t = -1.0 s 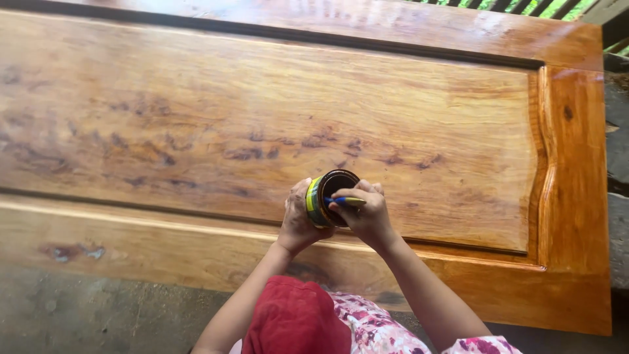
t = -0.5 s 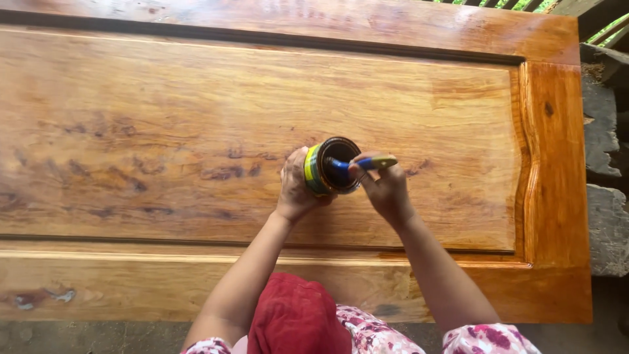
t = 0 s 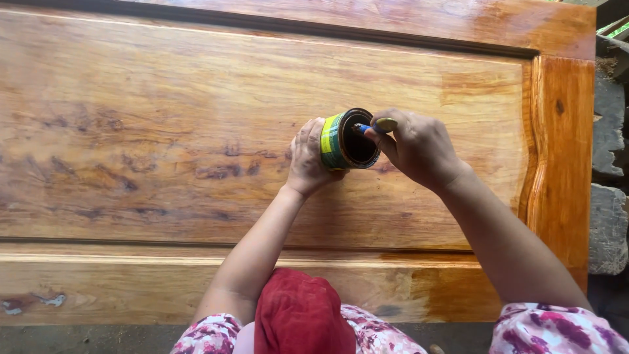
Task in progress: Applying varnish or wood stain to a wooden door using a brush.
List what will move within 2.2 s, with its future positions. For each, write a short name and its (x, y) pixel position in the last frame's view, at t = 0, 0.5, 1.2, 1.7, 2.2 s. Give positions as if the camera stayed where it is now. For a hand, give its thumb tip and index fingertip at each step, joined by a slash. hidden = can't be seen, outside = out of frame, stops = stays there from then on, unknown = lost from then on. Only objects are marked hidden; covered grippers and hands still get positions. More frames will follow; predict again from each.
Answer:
yellow and green varnish can: (350, 140) (349, 137) (291, 124) (239, 130) (231, 129)
blue-handled paintbrush: (370, 130) (402, 125) (461, 90) (445, 65) (544, 51)
left hand: (347, 168)/(320, 120) (345, 163)/(319, 118) (307, 146)/(267, 114) (266, 151)/(240, 123) (261, 149)/(240, 123)
right hand: (367, 133)/(378, 127) (399, 123)/(408, 119) (489, 84)/(480, 88) (451, 57)/(464, 55) (543, 47)/(552, 44)

